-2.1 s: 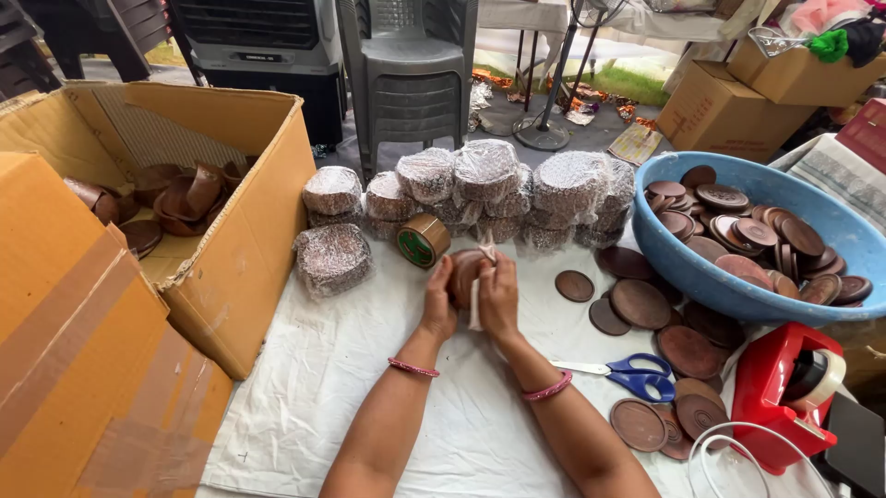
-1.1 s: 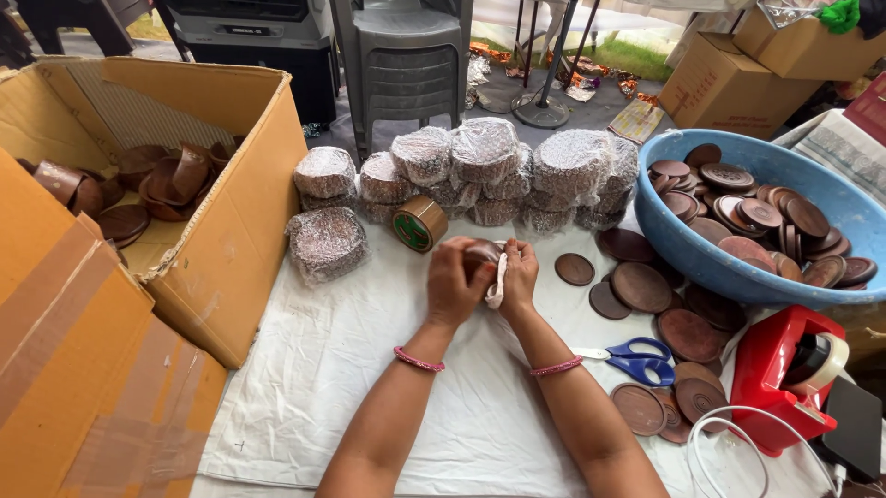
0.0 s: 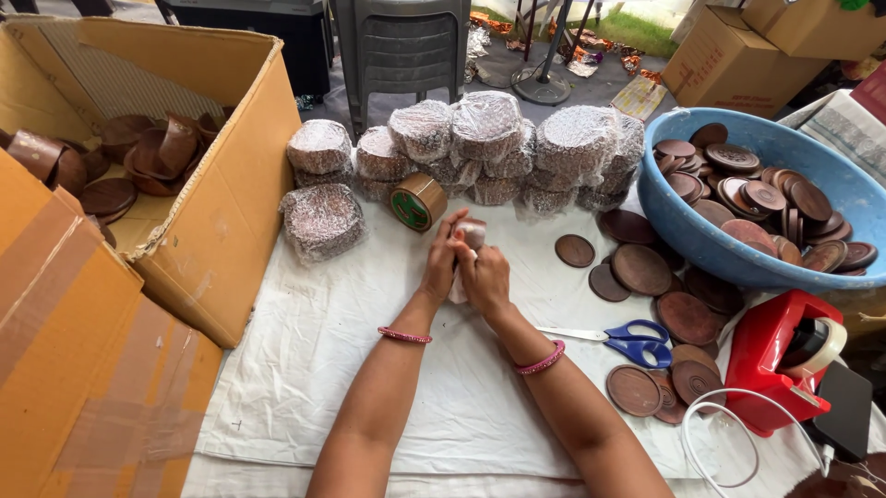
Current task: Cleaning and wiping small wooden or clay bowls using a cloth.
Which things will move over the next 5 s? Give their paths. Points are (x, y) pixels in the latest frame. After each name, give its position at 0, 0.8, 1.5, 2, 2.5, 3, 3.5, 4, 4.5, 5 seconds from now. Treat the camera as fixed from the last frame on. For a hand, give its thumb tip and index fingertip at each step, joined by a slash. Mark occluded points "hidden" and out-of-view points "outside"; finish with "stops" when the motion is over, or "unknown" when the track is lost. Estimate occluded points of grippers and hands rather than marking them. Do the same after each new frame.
small brown wooden bowl: (468, 241) (450, 241) (480, 252) (451, 242) (464, 243) (474, 249) (451, 243) (464, 241) (477, 242) (463, 232)
small white wiping cloth: (461, 279) (472, 218) (476, 291) (460, 226) (479, 238) (493, 249) (457, 228) (463, 240) (485, 249) (466, 218)
left hand: (454, 230)/(467, 210) (421, 221)/(468, 218) (477, 250)/(469, 212) (426, 220)/(465, 220) (459, 240)/(455, 208) (480, 259)/(471, 214) (417, 222)/(461, 217) (455, 241)/(458, 208) (477, 255)/(472, 209) (452, 233)/(456, 203)
right hand: (455, 244)/(466, 255) (434, 272)/(464, 229) (511, 226)/(491, 235) (434, 269)/(453, 233) (471, 235)/(466, 245) (533, 234)/(496, 235) (435, 275)/(450, 236) (461, 246)/(471, 256) (514, 225)/(476, 228) (459, 249)/(464, 225)

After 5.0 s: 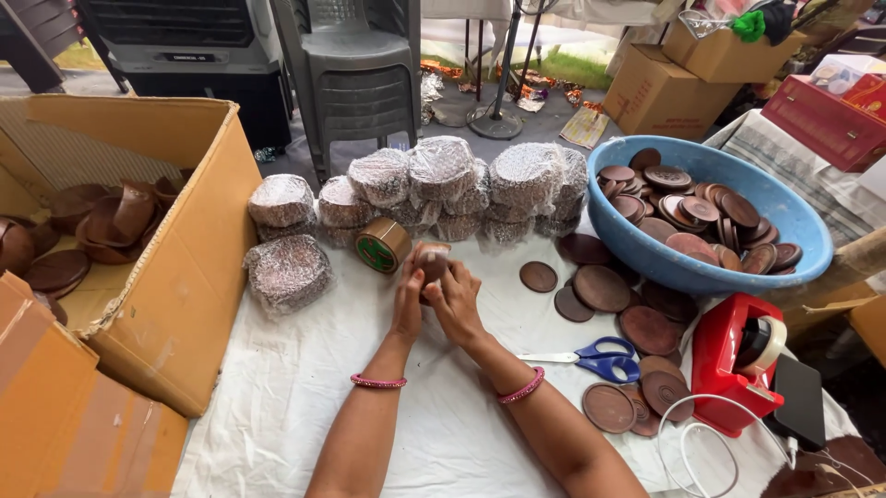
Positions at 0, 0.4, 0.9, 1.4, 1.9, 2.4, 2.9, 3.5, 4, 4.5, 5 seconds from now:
small brown wooden bowl: (431, 270) (426, 274) (434, 285) (427, 276) (427, 273) (420, 275) (432, 277) (436, 285) (440, 282) (440, 285) (419, 278)
small white wiping cloth: (432, 256) (426, 255) (436, 266) (446, 277) (438, 267) (447, 292) (443, 287) (448, 286) (456, 293) (462, 298) (427, 277)
left hand: (419, 271)/(421, 242) (408, 260)/(415, 241) (431, 277)/(424, 246) (417, 267)/(415, 238) (421, 268)/(423, 247) (414, 265)/(410, 241) (428, 272)/(427, 245) (423, 267)/(435, 246) (433, 271)/(428, 242) (429, 273)/(430, 245) (394, 260)/(418, 241)
right hand: (428, 286)/(432, 262) (418, 290)/(425, 271) (452, 265)/(426, 279) (488, 250)/(452, 275) (422, 295)/(429, 269) (441, 272)/(437, 278) (446, 269)/(431, 274) (442, 276)/(443, 269) (446, 276)/(443, 266) (460, 270)/(447, 266) (426, 295)/(418, 283)

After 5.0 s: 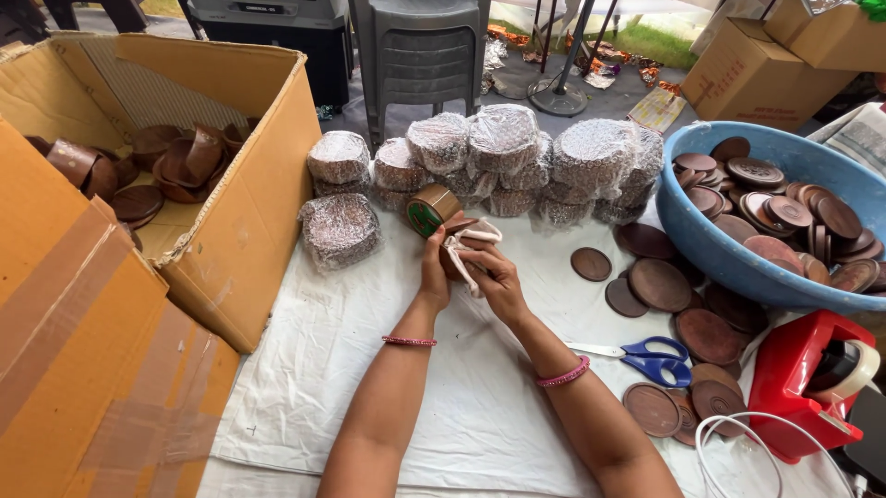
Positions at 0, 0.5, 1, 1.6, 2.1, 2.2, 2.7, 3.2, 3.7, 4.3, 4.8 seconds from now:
small brown wooden bowl: (461, 249) (477, 255) (467, 255) (472, 243) (474, 258) (469, 255) (466, 256) (458, 253) (475, 254) (478, 251) (485, 258)
small white wiping cloth: (469, 249) (480, 276) (477, 248) (493, 231) (490, 235) (492, 236) (488, 237) (491, 242) (506, 225) (498, 242) (510, 238)
left hand: (437, 229)/(464, 212) (466, 250)/(475, 221) (450, 232)/(478, 228) (447, 232)/(483, 231) (463, 238)/(479, 219) (453, 234)/(483, 231) (461, 253)/(471, 220) (447, 230)/(455, 216) (482, 264)/(473, 227) (483, 265)/(475, 229) (481, 267)/(485, 233)
right hand: (465, 267)/(459, 254) (481, 257)/(483, 250) (478, 263)/(467, 243) (474, 263)/(472, 245) (486, 259)/(490, 245) (473, 268)/(474, 253) (474, 261)/(476, 245) (492, 245)/(496, 230) (499, 255)/(501, 224) (493, 248)/(507, 229) (497, 257)/(508, 226)

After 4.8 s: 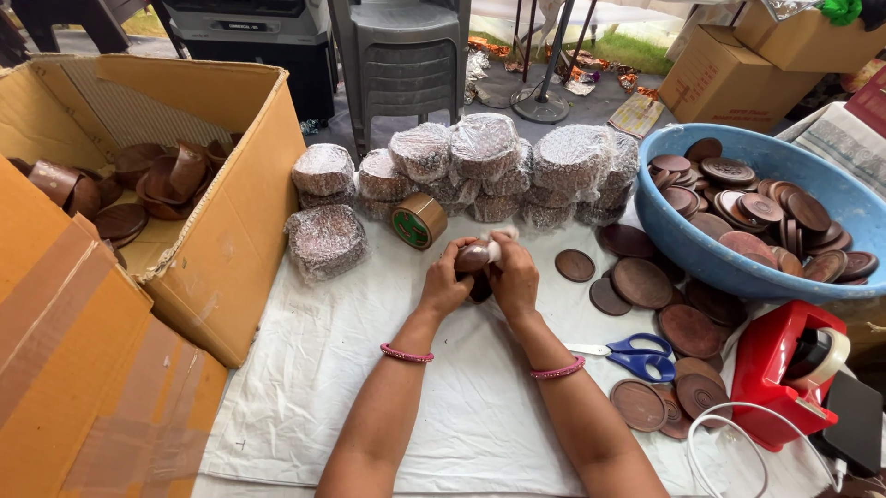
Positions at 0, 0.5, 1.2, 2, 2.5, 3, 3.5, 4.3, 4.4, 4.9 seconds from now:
small brown wooden bowl: (473, 264) (476, 272) (482, 271) (487, 272) (487, 275) (487, 276) (487, 277) (471, 278) (476, 274) (478, 275)
small white wiping cloth: (497, 243) (491, 242) (498, 243) (510, 256) (504, 257) (506, 243) (507, 253) (488, 248) (498, 255) (500, 258)
left hand: (470, 273)/(473, 239) (472, 274)/(479, 239) (481, 283)/(482, 232) outside outside (505, 282)/(489, 235) (474, 280)/(476, 241) (486, 292)/(474, 250) stops
right hand: (486, 262)/(494, 232) (490, 265)/(488, 241) (494, 256)/(495, 237) (514, 264)/(515, 236) (515, 262)/(512, 237) (482, 272)/(477, 248) (499, 257)/(502, 232) (489, 264)/(484, 244) (491, 262)/(497, 234) (493, 266)/(501, 237)

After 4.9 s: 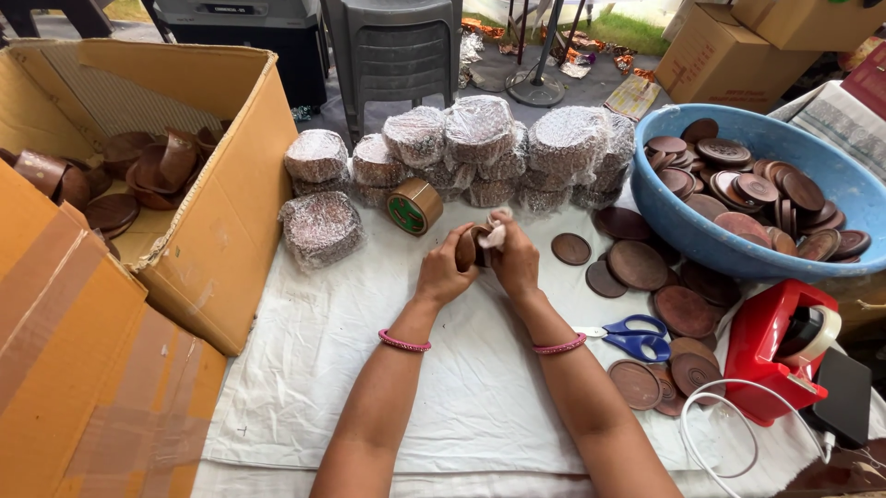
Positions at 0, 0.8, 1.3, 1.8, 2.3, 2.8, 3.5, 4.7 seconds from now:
small brown wooden bowl: (471, 249) (452, 257) (472, 249) (474, 246) (471, 248) (463, 258) (467, 234) (466, 232)
small white wiping cloth: (493, 232) (458, 220) (488, 220) (494, 244) (494, 218) (467, 223) (502, 229) (468, 237)
left hand: (474, 262)/(471, 222) (475, 267)/(463, 246) (467, 259)/(467, 219) (474, 260)/(466, 223) (484, 262)/(467, 222) (473, 260)/(464, 237) (460, 239)/(451, 222) (460, 231)/(462, 217)
right hand: (486, 240)/(494, 211) (462, 249)/(453, 234) (481, 239)/(481, 216) (491, 244)/(498, 217) (490, 241)/(491, 218) (470, 243)/(464, 228) (490, 229)/(506, 205) (465, 256)/(468, 226)

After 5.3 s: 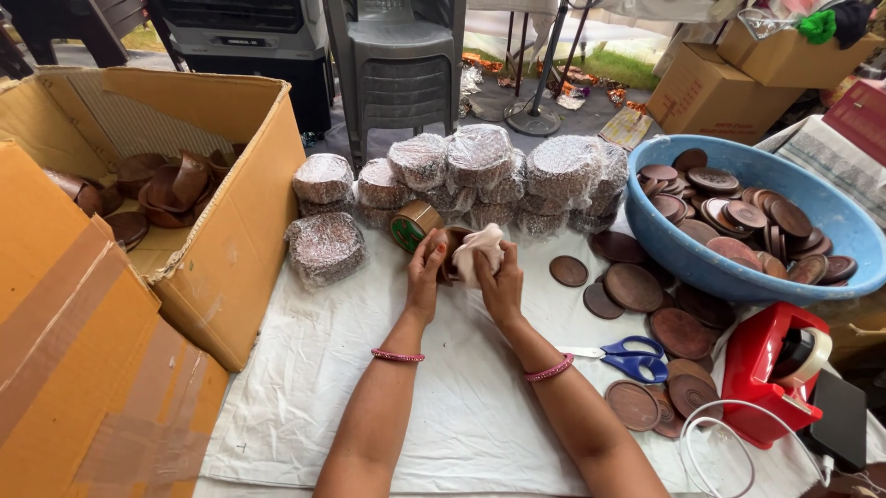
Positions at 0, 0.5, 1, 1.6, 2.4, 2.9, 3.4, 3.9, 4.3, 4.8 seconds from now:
small white wiping cloth: (479, 250) (467, 249) (472, 247) (453, 271) (454, 280) (471, 268) (468, 266) (443, 256) (479, 257) (482, 233)
left hand: (438, 244)/(436, 228) (455, 254)/(448, 229) (442, 243)/(456, 234) (437, 242)/(452, 230) (452, 254)/(453, 235) (421, 246)/(420, 222) (417, 240)/(445, 235) (402, 240)/(447, 237) (403, 241)/(431, 235) (427, 241)/(447, 233)
right hand: (472, 259)/(483, 246) (460, 270)/(469, 256) (457, 271)/(457, 251) (461, 277)/(458, 258) (463, 275)/(465, 257) (477, 258)/(474, 244) (464, 270)/(489, 230) (433, 287)/(429, 257) (473, 257)/(492, 229) (453, 275)/(469, 229)

